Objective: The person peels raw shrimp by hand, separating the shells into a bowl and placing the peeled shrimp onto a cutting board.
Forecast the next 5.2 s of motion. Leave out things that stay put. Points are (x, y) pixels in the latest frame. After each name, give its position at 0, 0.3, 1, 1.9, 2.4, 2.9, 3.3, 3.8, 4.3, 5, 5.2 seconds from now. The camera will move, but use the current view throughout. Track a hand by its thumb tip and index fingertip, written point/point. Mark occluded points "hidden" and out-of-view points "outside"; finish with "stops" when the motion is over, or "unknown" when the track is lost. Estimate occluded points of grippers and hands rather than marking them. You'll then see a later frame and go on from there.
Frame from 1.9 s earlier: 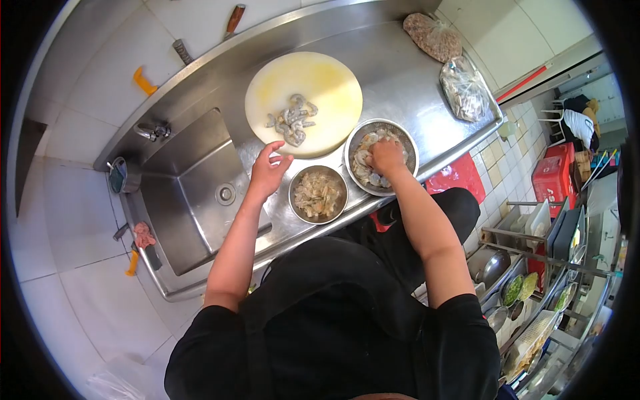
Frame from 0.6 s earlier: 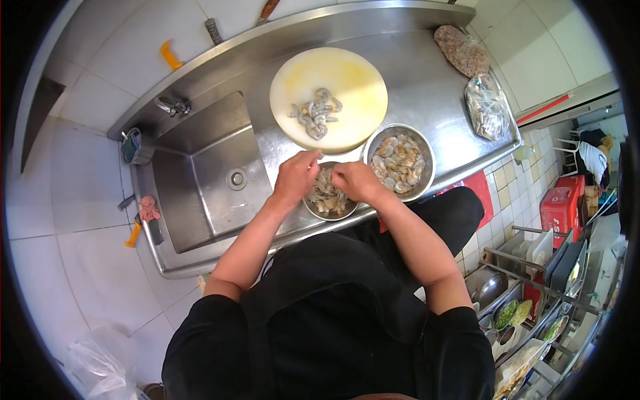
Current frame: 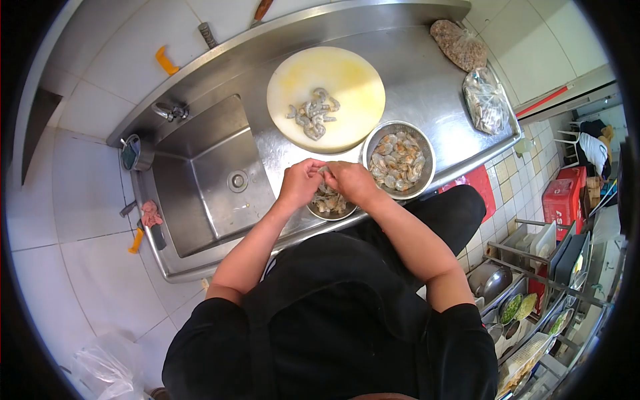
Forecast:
raw grey shrimp: (323, 171) (325, 178) (323, 180) (316, 171) (319, 175) (314, 176) (320, 169) (333, 174) (304, 162) (319, 163) (303, 143)
left hand: (320, 172)/(323, 162) (323, 179)/(325, 170) (316, 177)/(318, 172) (310, 169)/(307, 163) (315, 175)/(316, 172) (308, 176)/(306, 170) (316, 171)/(316, 161) (325, 178)/(325, 171) (306, 168)/(306, 160) (320, 168)/(320, 160) (311, 145)/(308, 138)
right hand: (325, 172)/(331, 170) (328, 178)/(328, 173) (326, 181)/(327, 179) (338, 176)/(340, 175) (327, 183)/(331, 181) (333, 185)/(338, 187) (328, 174)/(327, 168) (332, 175)/(334, 171) (337, 180)/(335, 175) (340, 167)/(342, 165) (337, 182)/(339, 180)

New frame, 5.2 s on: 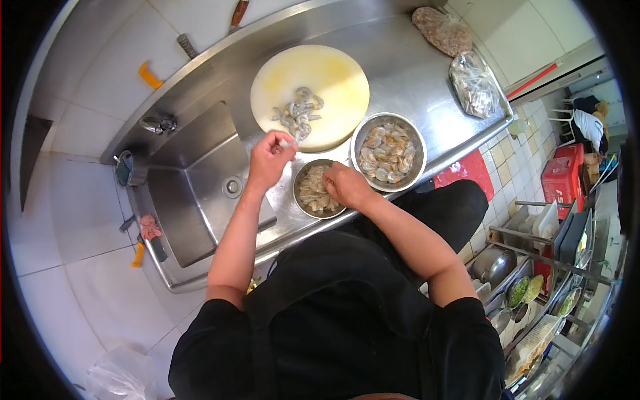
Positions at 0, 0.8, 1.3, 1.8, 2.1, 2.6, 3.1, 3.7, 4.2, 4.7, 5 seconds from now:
raw grey shrimp: hidden hidden (364, 150) (314, 171) (289, 162) (306, 173) (306, 177) (308, 178) (311, 175) (308, 176) (303, 172)
left hand: (295, 145)/(292, 139) (294, 150)/(287, 139) (339, 154)/(335, 144) (306, 166)/(307, 157) (288, 164)/(290, 152) (306, 175)/(308, 164) (302, 178)/(303, 169) (302, 179)/(306, 169) (305, 178)/(307, 168) (299, 179)/(299, 171) (298, 174)/(298, 166)
right hand: (326, 180)/(329, 178) (362, 158)/(368, 157) (361, 151)/(368, 147) (318, 172)/(324, 170) (319, 179)/(323, 173) (310, 173)/(313, 167) (313, 177)/(313, 174) (314, 169)/(311, 171) (323, 164)/(324, 167) (314, 179)/(317, 173) (314, 181)/(319, 179)

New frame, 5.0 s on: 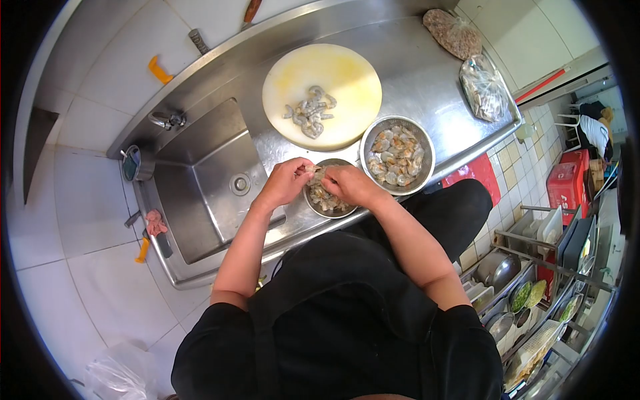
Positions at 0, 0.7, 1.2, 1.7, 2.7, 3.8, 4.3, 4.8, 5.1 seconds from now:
raw grey shrimp: (315, 171) (300, 164) (325, 165) (344, 149) (347, 113) stops
raw grey shrimp: hidden hidden hidden hidden hidden (398, 175) (395, 172) (339, 168) (322, 173)
left hand: (310, 173)/(311, 165) (295, 167)/(292, 158) (320, 169)/(320, 167) (320, 179)/(316, 180) (323, 182)/(320, 165) (335, 180)/(336, 168) (342, 178)/(341, 166) (341, 173)/(339, 166) (323, 174)/(318, 168)
right hand: (326, 180)/(331, 178) (337, 182)/(344, 180) (327, 169)/(331, 166) (348, 154)/(352, 152) (408, 172)/(413, 168) (398, 178)/(405, 174) (399, 178)/(402, 174) (346, 166)/(343, 155) (329, 171)/(328, 165)

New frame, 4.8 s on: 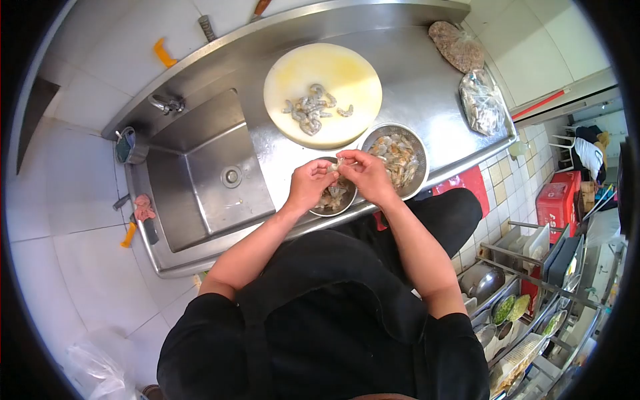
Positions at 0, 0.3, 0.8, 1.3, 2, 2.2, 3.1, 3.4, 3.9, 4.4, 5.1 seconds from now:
raw grey shrimp: (335, 166) (317, 169) (303, 169) (313, 168) (322, 172) (318, 171) (316, 172) (320, 172) (307, 165) (314, 168) (300, 141)
left hand: (337, 171)/(334, 164) (318, 171)/(314, 164) (302, 170)/(309, 158) (311, 170)/(311, 159) (319, 173)/(319, 165) (314, 170)/(314, 164) (311, 167)/(313, 162) (312, 170)/(322, 160) (305, 166)/(303, 158) (310, 170)/(316, 162) (308, 146)/(307, 140)
right hand: (342, 164)/(340, 153) (324, 168)/(324, 162) (333, 171)/(331, 165) (332, 171)/(330, 164) (326, 171)/(326, 165) (324, 173)/(323, 169) (323, 161)/(320, 170) (324, 159)/(323, 169) (337, 169)/(338, 168) (322, 181)/(324, 179) (355, 172)/(361, 173)

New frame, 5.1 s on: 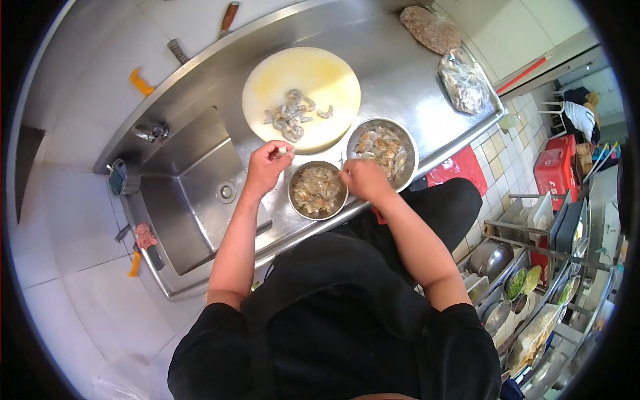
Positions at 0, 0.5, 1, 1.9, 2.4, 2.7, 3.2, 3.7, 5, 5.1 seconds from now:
raw grey shrimp: hidden hidden (388, 155) (303, 170) (295, 176) (300, 176) (302, 177) (311, 181) (296, 168) (302, 170)
left hand: (292, 154)/(290, 148) (304, 129)/(284, 105) (343, 185)/(344, 177) (302, 173)/(298, 167) (291, 175)/(290, 165) (299, 179)/(302, 164) (302, 180)/(303, 170) (303, 182)/(309, 172) (295, 172)/(292, 164) (298, 172)/(297, 164)
right hand: (342, 172)/(349, 172) (402, 160)/(404, 158) (388, 160)/(396, 159) (307, 169)/(308, 164) (310, 185)/(313, 176) (305, 178)/(305, 168) (309, 175)/(311, 173) (315, 168)/(315, 177) (312, 180)/(312, 174) (308, 172)/(307, 169)

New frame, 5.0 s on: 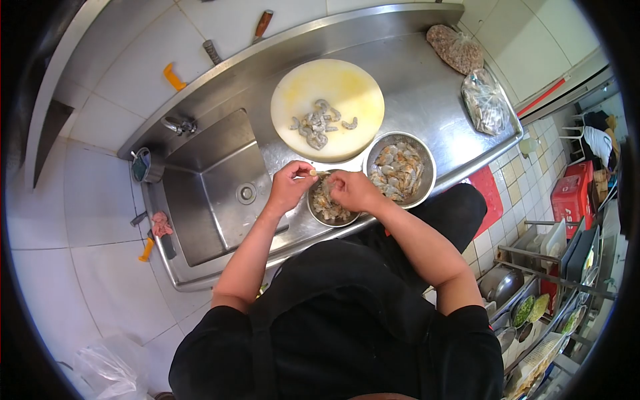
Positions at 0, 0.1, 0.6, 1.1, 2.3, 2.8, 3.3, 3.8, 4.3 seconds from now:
raw grey shrimp: (317, 174) (323, 176) (328, 178) (303, 172) hidden hidden hidden hidden hidden
raw grey shrimp: hidden hidden hidden hidden (385, 145) (349, 160) (336, 164) (326, 164) (339, 167)
left hand: (316, 177)/(314, 170) (319, 178)/(318, 170) (328, 182)/(326, 177) (304, 170)/(302, 164) (327, 161)/(324, 148) (342, 162)/(344, 147) (331, 167)/(338, 156) (319, 167)/(318, 160) (332, 174)/(332, 166)
right hand: (332, 187)/(332, 181) (329, 178)/(328, 176) (330, 178)/(331, 174) (337, 185)/(339, 183) (388, 144)/(393, 145) (346, 166)/(346, 160) (342, 164)/(339, 165) (328, 170)/(328, 163) (341, 164)/(339, 160)

